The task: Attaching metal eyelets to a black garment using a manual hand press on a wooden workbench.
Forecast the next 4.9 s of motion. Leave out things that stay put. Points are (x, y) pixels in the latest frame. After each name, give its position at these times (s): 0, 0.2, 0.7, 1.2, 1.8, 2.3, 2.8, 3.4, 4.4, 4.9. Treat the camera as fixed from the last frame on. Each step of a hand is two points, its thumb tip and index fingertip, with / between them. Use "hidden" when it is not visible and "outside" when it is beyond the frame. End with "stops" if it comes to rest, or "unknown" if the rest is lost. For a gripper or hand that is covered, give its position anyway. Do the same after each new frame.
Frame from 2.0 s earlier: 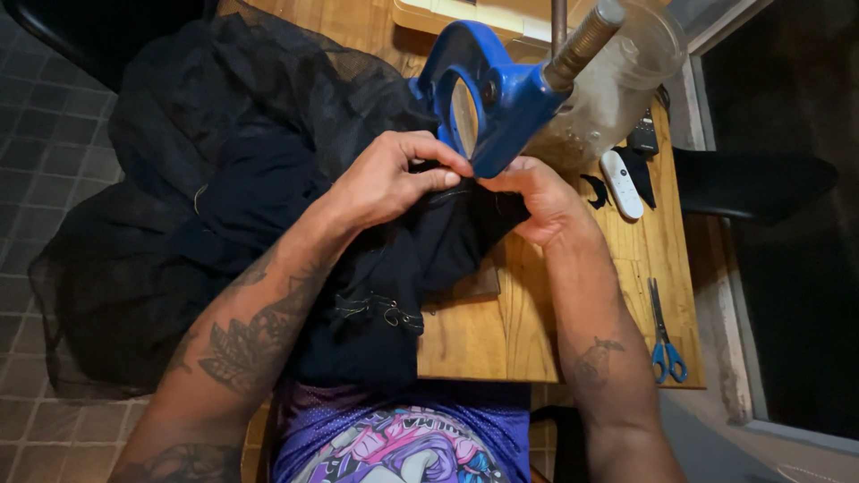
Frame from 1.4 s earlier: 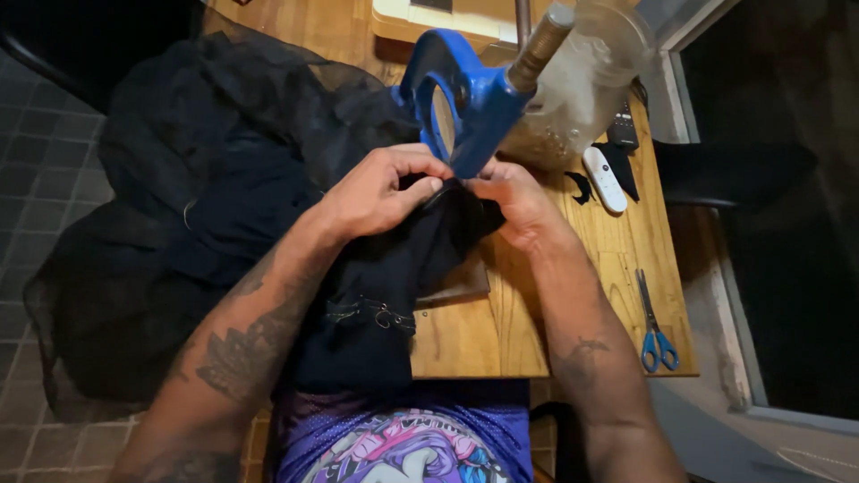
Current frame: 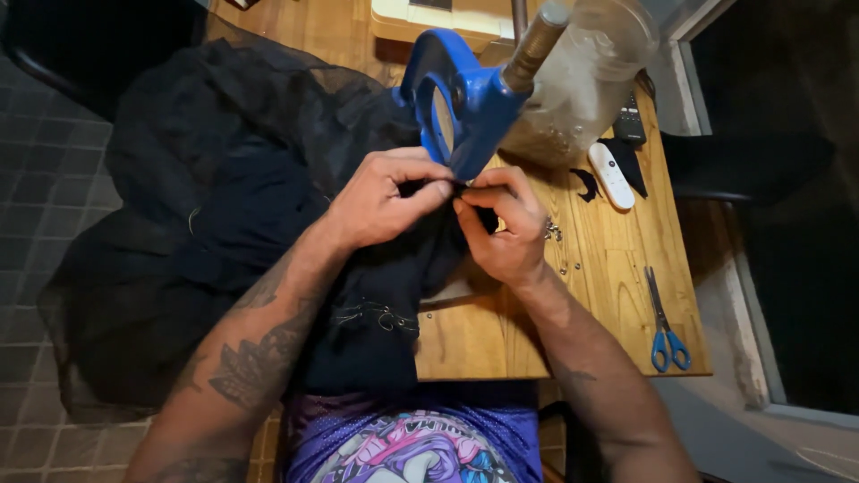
left hand: (443, 188)/(458, 182) (452, 193)/(459, 183) (453, 196)/(459, 185) (454, 199)/(460, 182) (445, 192)/(441, 182) (439, 185)/(438, 183) (446, 178)/(449, 167) (445, 209)/(424, 190) (447, 226)/(459, 208) (443, 225)/(451, 211)
right hand: (457, 197)/(465, 197) (456, 198)/(466, 199) (460, 199)/(452, 186) (456, 186)/(466, 183) (454, 184)/(461, 181) (452, 190)/(449, 189) (443, 194)/(450, 189) (449, 198)/(453, 190) (445, 233)/(452, 193) (453, 215)/(454, 201)

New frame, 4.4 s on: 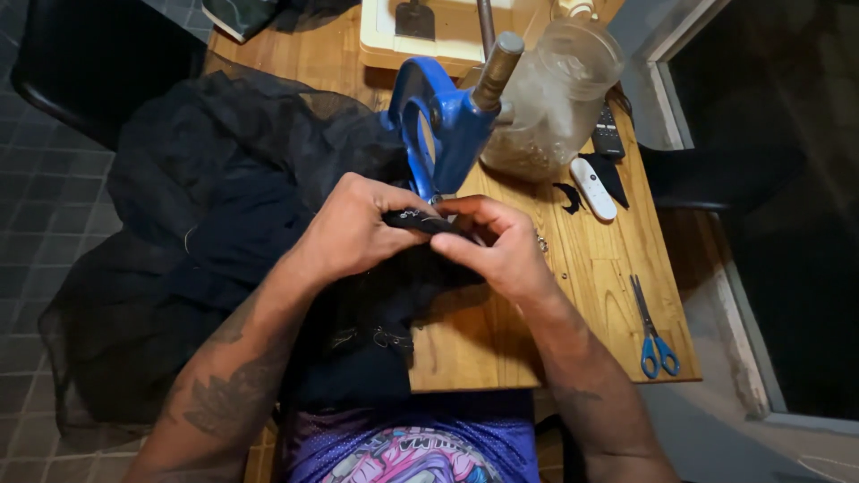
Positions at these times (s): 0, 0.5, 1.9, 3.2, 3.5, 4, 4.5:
black garment with eyelets: (258, 241) (256, 242) (250, 248) stops
left hand: (434, 237)/(444, 219) (430, 236)/(437, 222) (424, 225)/(421, 229) (436, 198)/(434, 204) (437, 201)/(429, 204) (439, 204)/(425, 201) (440, 203)/(435, 198)
right hand: (432, 243)/(437, 205) (439, 226)/(439, 212) (439, 233)/(447, 232) (437, 213)/(445, 214) (428, 204)/(437, 207) (423, 194)/(435, 197) (427, 196)/(432, 189)

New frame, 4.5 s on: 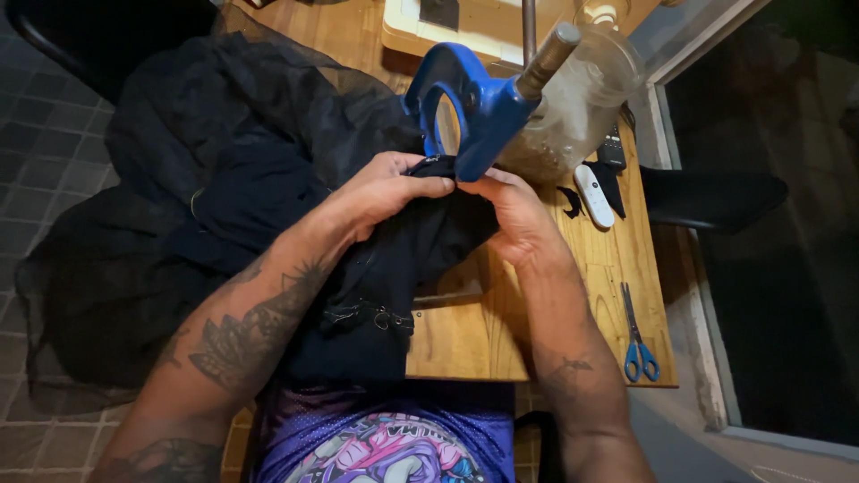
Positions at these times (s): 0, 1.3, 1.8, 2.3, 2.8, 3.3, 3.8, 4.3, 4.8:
black garment with eyelets: (255, 209) (251, 215) (250, 222) (249, 217) (251, 221) (253, 221) (248, 222) stops
metal lever of the blue hand press: (529, 27) outside (554, 22) (602, 78) (705, 199) (700, 223) (671, 154) outside outside
left hand: (455, 188)/(450, 183) (449, 192)/(449, 184) (447, 198)/(450, 187) (443, 198)/(447, 178) (443, 198)/(447, 180) (444, 197)/(447, 181) (445, 198)/(448, 182) (444, 197)/(450, 176) (447, 201)/(435, 163)
right hand: (446, 178)/(451, 173) outside unknown

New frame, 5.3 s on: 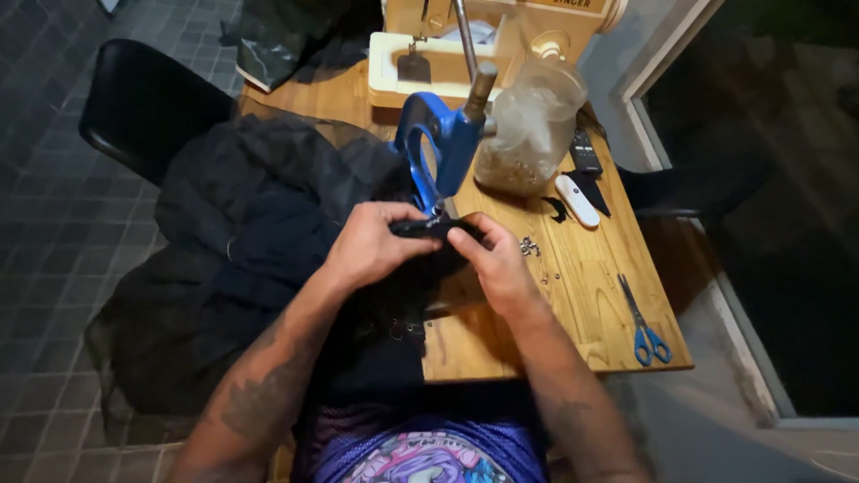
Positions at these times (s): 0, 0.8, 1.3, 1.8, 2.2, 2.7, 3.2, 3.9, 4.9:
black garment with eyelets: (275, 258) (295, 266) (302, 271) (298, 277) (290, 274) (290, 278) (286, 281) (288, 283) (285, 273)
left hand: (441, 249)/(434, 228) (450, 305)/(441, 314) (459, 325)/(449, 337) (458, 338)/(450, 345) (446, 325)/(436, 339) (451, 336)/(440, 347) (448, 342)/(438, 351) (441, 333)/(421, 355) (438, 327)/(416, 350)
right hand: (446, 231)/(448, 226) (471, 292)/(470, 278) (468, 317)/(469, 315) (471, 327)/(478, 336) (484, 313)/(482, 314) (459, 332)/(460, 330) (458, 335)/(463, 338) (455, 334)/(455, 329) (443, 349)/(447, 348)

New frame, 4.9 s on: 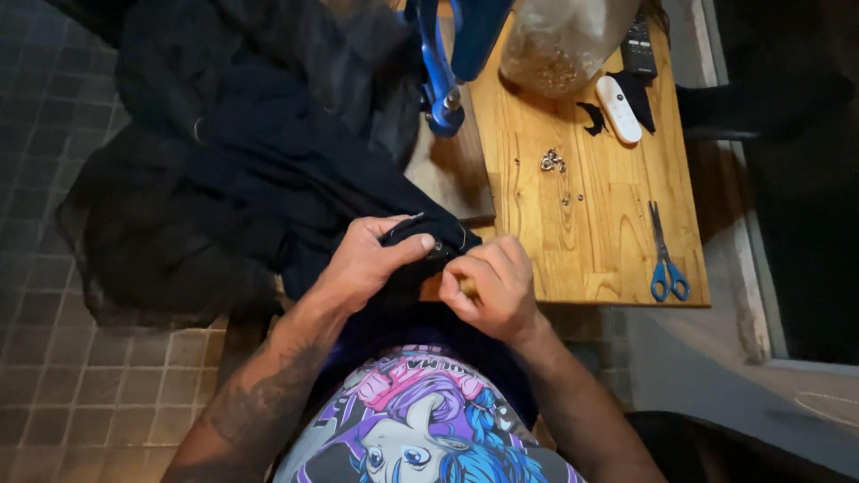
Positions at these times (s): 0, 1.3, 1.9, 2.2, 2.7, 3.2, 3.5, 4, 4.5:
black garment with eyelets: (262, 161) (282, 165) (335, 177) (357, 204) (349, 195) (327, 188) (330, 181) (351, 179) (372, 184)
left hand: (442, 242)/(415, 264) (475, 306)/(481, 287) (395, 202)/(409, 186) (395, 152)/(413, 127) (390, 155)/(362, 98) (311, 139)/(290, 98) (304, 104)/(289, 101) (173, 27)/(162, 44) (332, 159)/(282, 166)
right hand: (444, 266)/(450, 266) (507, 247)/(485, 240) (548, 265)/(539, 254) (566, 245)/(556, 240) (602, 243)/(600, 234) (584, 240)/(583, 241) (610, 241)/(600, 247) (601, 236)/(586, 245) (587, 210)/(587, 207)

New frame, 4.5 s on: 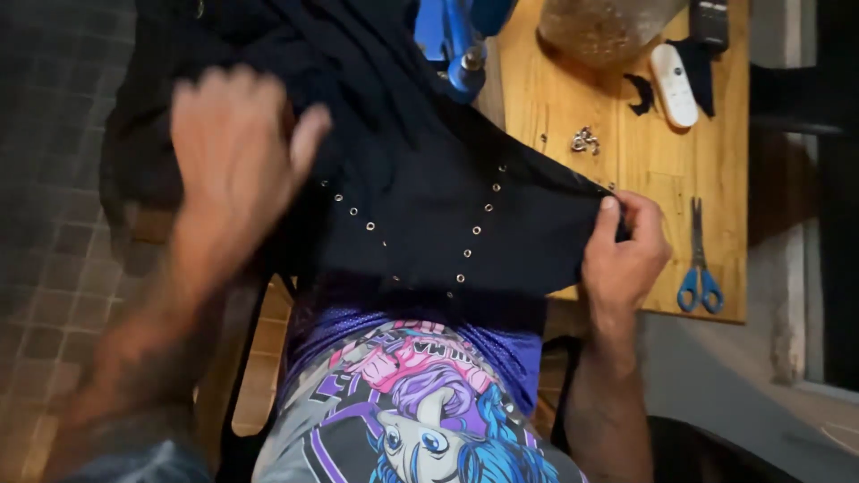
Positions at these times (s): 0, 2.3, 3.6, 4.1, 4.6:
black garment with eyelets: (369, 148) (357, 157) (310, 153) (324, 164) (336, 163)
right hand: (614, 198)/(614, 195) (548, 181)/(561, 185) (480, 241)/(484, 233) (421, 290)/(412, 292) (406, 294)/(421, 283)

